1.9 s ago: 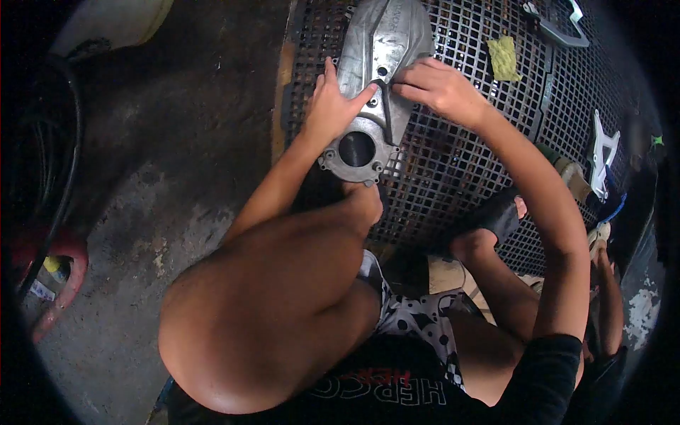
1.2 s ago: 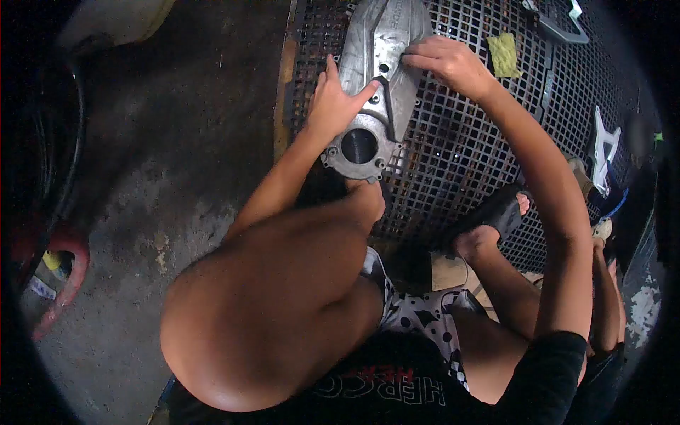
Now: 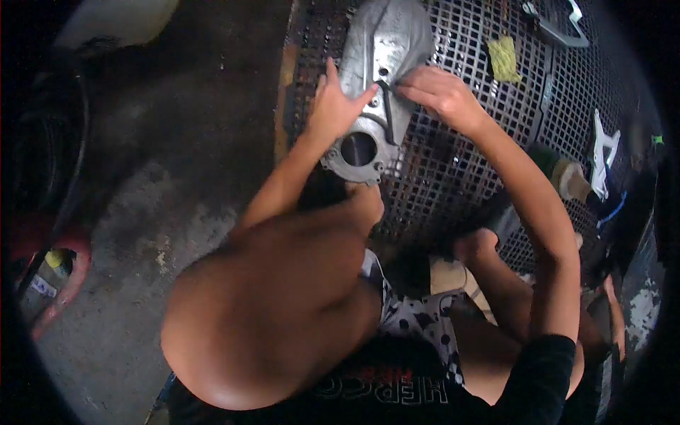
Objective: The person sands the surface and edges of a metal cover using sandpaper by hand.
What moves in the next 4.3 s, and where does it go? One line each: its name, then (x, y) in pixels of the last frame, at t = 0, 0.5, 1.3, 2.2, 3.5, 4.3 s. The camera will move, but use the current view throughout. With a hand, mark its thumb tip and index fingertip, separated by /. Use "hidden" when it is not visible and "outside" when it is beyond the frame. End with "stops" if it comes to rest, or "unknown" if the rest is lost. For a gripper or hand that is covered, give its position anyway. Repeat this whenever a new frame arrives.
small dark sandpaper piece: (396, 86) (387, 101) (400, 94) (411, 108) (413, 101) (412, 70)
right hand: (419, 96)/(403, 86) (406, 119)/(390, 102) (407, 100)/(406, 92) (412, 110)/(415, 106) (410, 104)/(412, 98) (410, 75)/(414, 69)

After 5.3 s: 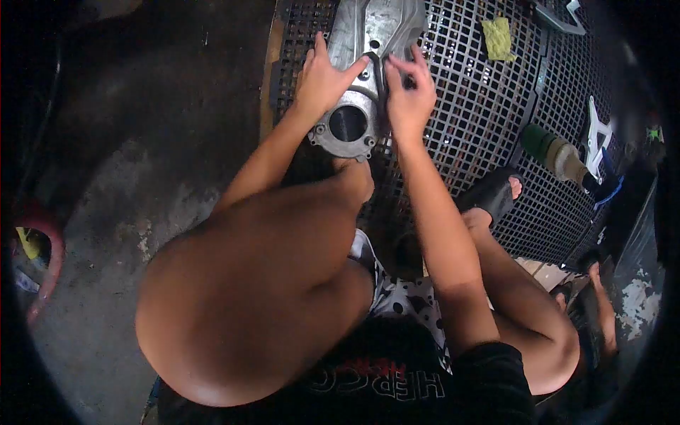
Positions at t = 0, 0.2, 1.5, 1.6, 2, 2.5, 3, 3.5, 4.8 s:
small dark sandpaper piece: (387, 58) (388, 72) (397, 100) (406, 93) (405, 97) (392, 63) (383, 78) (397, 64) (463, 70)
right hand: (388, 66)/(391, 60) (386, 78)/(391, 72) (395, 101)/(395, 101) (402, 97)/(403, 96) (398, 99)/(398, 95) (392, 68)/(397, 64) (378, 88)/(381, 80) (392, 72)/(399, 68) (455, 65)/(459, 62)

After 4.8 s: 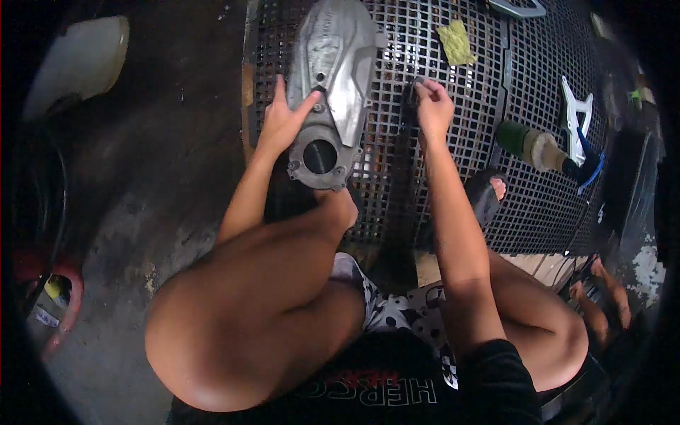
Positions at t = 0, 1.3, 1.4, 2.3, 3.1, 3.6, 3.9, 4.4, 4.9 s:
small dark sandpaper piece: (416, 86) (412, 111) stops
spray bottle with blue trigger: (544, 151) (531, 125) (511, 121) (472, 114) (484, 130) (481, 151) (476, 158) (466, 166) (481, 129)
right hand: (416, 80)/(421, 76) (530, 101)/(533, 88) (504, 96)/(505, 77) (414, 100)/(423, 72) (429, 133)/(436, 108) (427, 165)/(437, 147) (424, 180)/(429, 162) (417, 188)/(414, 167) (441, 110)/(450, 98)

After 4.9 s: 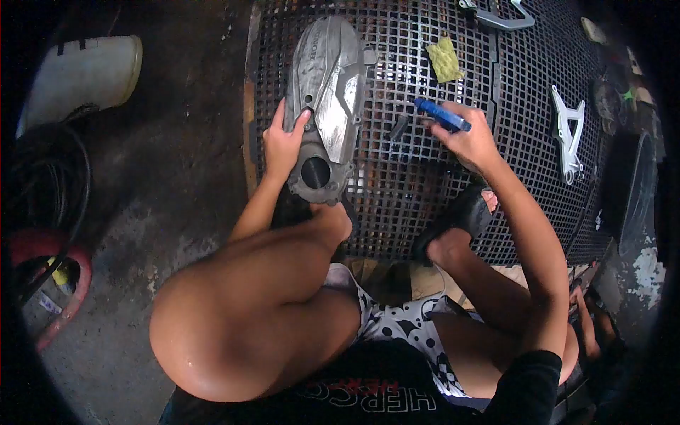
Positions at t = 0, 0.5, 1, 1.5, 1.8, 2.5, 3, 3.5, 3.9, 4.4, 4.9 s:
small dark sandpaper piece: (398, 127) (398, 127) (398, 127) (398, 127) (398, 127) (398, 127) (398, 127) (390, 103) (349, 70) (336, 68) (346, 75)
spray bottle with blue trigger: (465, 142) (473, 140) (470, 124) (477, 123) (501, 100) (501, 117) stops
right hand: (427, 126)/(436, 114) (437, 104)/(448, 90) (427, 94)/(439, 82) (444, 101)/(447, 88) (499, 53)/(507, 41) (511, 90)/(525, 92) (397, 124)/(422, 127) (389, 100)/(394, 97) (356, 71)/(359, 64) (351, 78)/(350, 58) (358, 80)/(358, 69)

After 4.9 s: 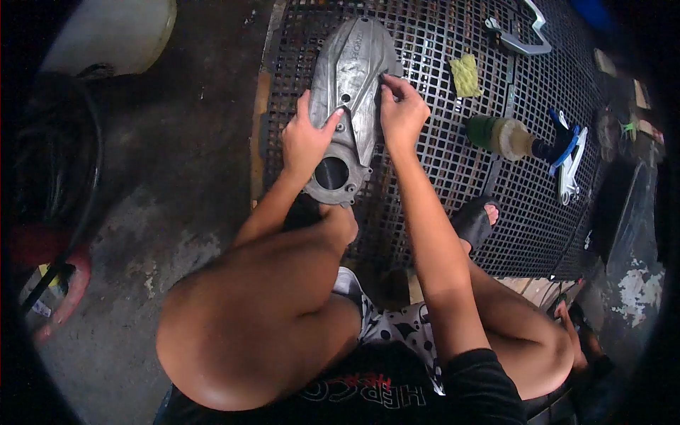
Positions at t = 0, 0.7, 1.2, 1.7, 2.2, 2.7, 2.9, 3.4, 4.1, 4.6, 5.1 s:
small dark sandpaper piece: (384, 80) (406, 74) (396, 81) (395, 87) (395, 88) (394, 88) (396, 81) (399, 80) (389, 93) (391, 94) (425, 86)
right hand: (387, 85)/(388, 75) (403, 85)/(401, 75) (388, 91)/(386, 84) (387, 101)/(383, 93) (390, 97)/(386, 90) (391, 99)/(387, 91) (398, 91)/(396, 81) (402, 87)/(401, 77) (392, 112)/(384, 99) (398, 117)/(386, 101) (420, 88)/(422, 78)

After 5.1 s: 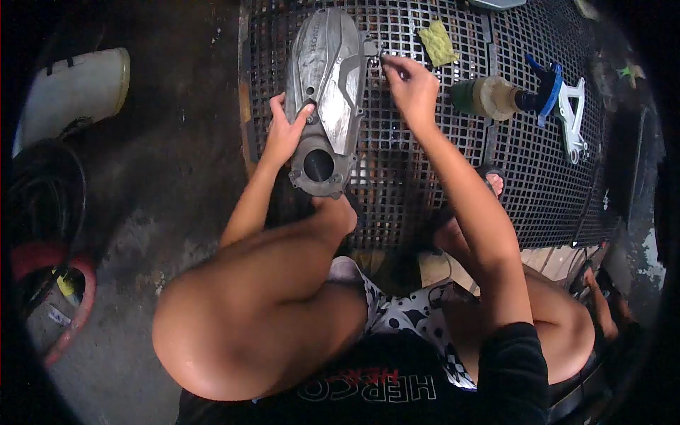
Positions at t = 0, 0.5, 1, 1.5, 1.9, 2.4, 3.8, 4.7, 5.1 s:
small dark sandpaper piece: (382, 61) (361, 79) (363, 64) (365, 49) (364, 86) (367, 62) (367, 61) (379, 46) (367, 49)
left hand: (311, 103)/(284, 91) (310, 105)/(282, 80) (310, 104)/(283, 81) (313, 105)/(282, 81) (312, 105)/(282, 80) (311, 104)/(285, 81) (312, 104)/(284, 82) (312, 105)/(282, 81) (313, 102)/(281, 77)
right hand: (385, 65)/(385, 54) (371, 85)/(364, 74) (372, 68)/(364, 56) (370, 54)/(367, 44) (369, 91)/(367, 84) (366, 62)/(373, 58) (368, 64)/(371, 57) (391, 54)/(381, 40) (375, 58)/(366, 45)

